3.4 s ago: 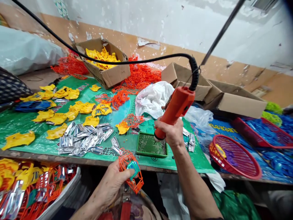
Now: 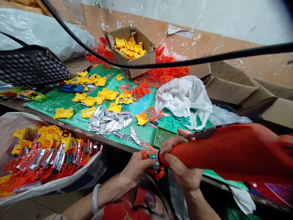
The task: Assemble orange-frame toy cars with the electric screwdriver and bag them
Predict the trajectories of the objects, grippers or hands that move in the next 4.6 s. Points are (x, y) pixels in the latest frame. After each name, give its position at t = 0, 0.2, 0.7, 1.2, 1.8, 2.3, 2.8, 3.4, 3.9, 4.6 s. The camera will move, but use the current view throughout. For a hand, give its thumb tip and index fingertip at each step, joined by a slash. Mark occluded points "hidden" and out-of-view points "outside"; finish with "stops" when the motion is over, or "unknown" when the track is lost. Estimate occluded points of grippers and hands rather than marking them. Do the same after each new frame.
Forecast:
red electric screwdriver: (224, 151) (229, 148) (223, 122) (216, 123) (214, 122) (262, 141) (251, 144) (249, 149) (265, 144) (221, 124)
left hand: (160, 162)/(159, 161) (160, 163)/(160, 161) (161, 163)/(161, 162) (161, 161)/(160, 158) (156, 157)/(156, 152) (156, 158)/(158, 152) (157, 157)/(157, 152) (157, 158)/(156, 153) (155, 155)/(154, 151) (157, 157)/(156, 153)
right hand: (164, 152)/(169, 147) (170, 151)/(177, 138) (189, 125)/(192, 127) (186, 126)/(188, 127) (185, 126)/(188, 127) (201, 148)/(217, 126) (188, 149)/(204, 127) (183, 150)/(198, 131) (196, 142)/(215, 123) (189, 127)/(191, 128)

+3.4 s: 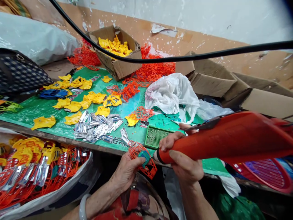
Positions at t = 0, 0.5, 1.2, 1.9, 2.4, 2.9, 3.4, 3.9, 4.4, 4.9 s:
red electric screwdriver: hidden hidden (209, 117) (216, 117) hidden hidden hidden hidden hidden hidden
orange toy car frame with teal roof: (143, 160) (142, 159) (145, 160) (145, 160) (145, 160) (145, 160) (144, 162) (147, 161) (144, 169) (141, 168)
left hand: (148, 159)/(147, 154) (146, 156)/(145, 151) (148, 157)/(147, 154) (147, 155)/(146, 152) (148, 157)/(149, 152) (148, 157)/(149, 152) (150, 157)/(149, 155) (149, 155)/(150, 151) (145, 167)/(145, 158) (139, 166)/(140, 157)
right hand: (168, 149)/(181, 128) (180, 139)/(196, 119) (176, 124)/(178, 125) (177, 123)/(182, 124) (177, 154)/(190, 131) (170, 155)/(181, 129) (164, 161)/(174, 140) (166, 156)/(173, 145) (168, 113)/(176, 111) (171, 112)/(177, 110)

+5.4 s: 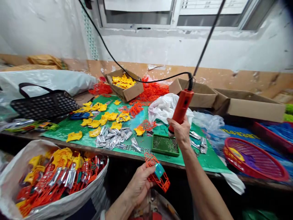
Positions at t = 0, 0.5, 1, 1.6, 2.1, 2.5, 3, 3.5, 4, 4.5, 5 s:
red electric screwdriver: (181, 110) (187, 91) stops
orange toy car frame with teal roof: (157, 172) (155, 170) (151, 166) (153, 159) (150, 157) (149, 164) (145, 163) (147, 160) (153, 158) (150, 154) (151, 157)
silver toy car side panel: hidden hidden (187, 140) (173, 152) (160, 152) (158, 156) (151, 157) (149, 158) (149, 158) (152, 159) (154, 168)
left hand: (156, 166)/(158, 165) (151, 163)/(154, 161) (150, 161)/(151, 158) (151, 155)/(153, 151) (146, 155)/(149, 150) (146, 157)/(151, 155) (143, 156)/(144, 154) (140, 153)/(141, 149) (148, 155)/(153, 157) (148, 160)/(153, 157) (150, 169)/(153, 166)
right hand: (167, 118)/(173, 116) (179, 133)/(183, 128) (190, 138)/(192, 137) (175, 151)/(174, 147) (164, 150)/(162, 154) (159, 152)/(157, 155) (151, 154)/(151, 151) (150, 154)/(148, 154) (153, 160)/(151, 154) (157, 161)/(157, 159) (159, 169)/(159, 166)

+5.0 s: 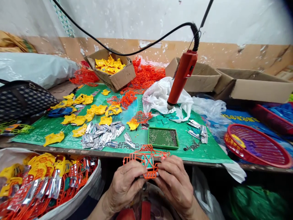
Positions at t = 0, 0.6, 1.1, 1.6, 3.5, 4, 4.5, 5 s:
red electric screwdriver: (182, 78) (182, 78) (182, 78) (182, 78) (179, 76) (173, 92) (184, 110) (182, 112)
orange toy car frame with teal roof: (146, 161) (149, 163) (148, 162) (152, 160) (146, 177) (152, 179) (155, 175) (153, 174)
silver toy car side panel: (150, 175) (154, 178) (150, 176) (152, 169) (147, 169) (153, 173) (157, 170) (153, 168)
left hand: (145, 177)/(149, 173) (145, 179)/(153, 178) (145, 175)/(151, 175) (141, 172)/(148, 170) (150, 173)/(154, 173) (153, 180)/(158, 182) (158, 176)/(161, 180) (156, 174)/(160, 176)
right hand: (157, 174)/(156, 173) (162, 177)/(159, 174) (160, 173)/(154, 172) (161, 171)/(157, 171) (180, 84)/(185, 72) (165, 106)/(167, 93) (169, 121)/(173, 120) (167, 123)/(170, 123)

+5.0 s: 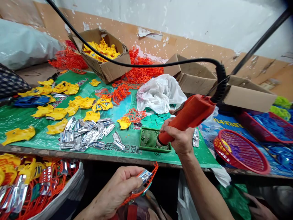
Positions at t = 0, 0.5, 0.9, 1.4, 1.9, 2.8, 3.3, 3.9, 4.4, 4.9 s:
red electric screwdriver: (186, 119) (194, 119) (228, 139) hidden (219, 150) (211, 122) (193, 121) (190, 122) (209, 120) hidden
orange toy car frame with teal roof: (142, 185) (138, 173) (140, 174) (138, 178) (139, 179) (132, 159) (134, 162) (134, 164) (131, 167) (129, 169)
silver toy car side panel: (144, 177) (139, 168) (142, 169) (141, 170) (141, 171) (132, 155) (136, 156) (136, 159) (132, 163) (132, 165)
left hand: (147, 184)/(151, 185) (144, 172)/(148, 173) (146, 174)/(150, 174) (144, 176)/(148, 176) (145, 177)/(148, 178) (134, 158)/(137, 152) (137, 156)/(138, 155) (140, 156)/(136, 159) (138, 158)/(132, 162) (138, 161)/(134, 161)
right hand: (163, 126)/(166, 127) (169, 125)/(175, 122) (178, 150)/(189, 123) (165, 158)/(178, 125) (161, 161)/(172, 124) (175, 129)/(183, 121) (167, 129)/(172, 124) (163, 130)/(168, 129) (173, 128)/(180, 120) (151, 157)/(162, 130)

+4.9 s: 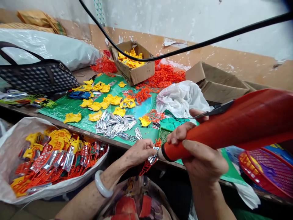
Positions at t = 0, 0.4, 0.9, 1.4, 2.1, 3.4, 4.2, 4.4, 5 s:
red electric screwdriver: (231, 125) (217, 128) (220, 132) hidden (226, 120) (274, 102) hidden hidden hidden
orange toy car frame with teal roof: (151, 158) (149, 159) (149, 159) (150, 159) (145, 150) (145, 170) (149, 198) (148, 180) (137, 164)
silver toy car side panel: (153, 155) (152, 155) (152, 156) (153, 155) (140, 148) (138, 163) (153, 179) (153, 166) (144, 157)
left hand: (159, 153)/(154, 153) (159, 153)/(155, 153) (158, 153)/(154, 152) (158, 151)/(154, 151) (145, 139)/(145, 142) (145, 161)/(147, 150) (141, 175)/(151, 158) (127, 180)/(140, 157) (135, 148)/(137, 148)
right hand: (184, 140)/(194, 122) (176, 142)/(186, 123) (172, 145)/(184, 122) (168, 151)/(174, 135) (192, 129)/(200, 124) (206, 118)/(209, 119) (163, 194)/(164, 187) (159, 177)/(158, 180) (144, 165)/(145, 175)

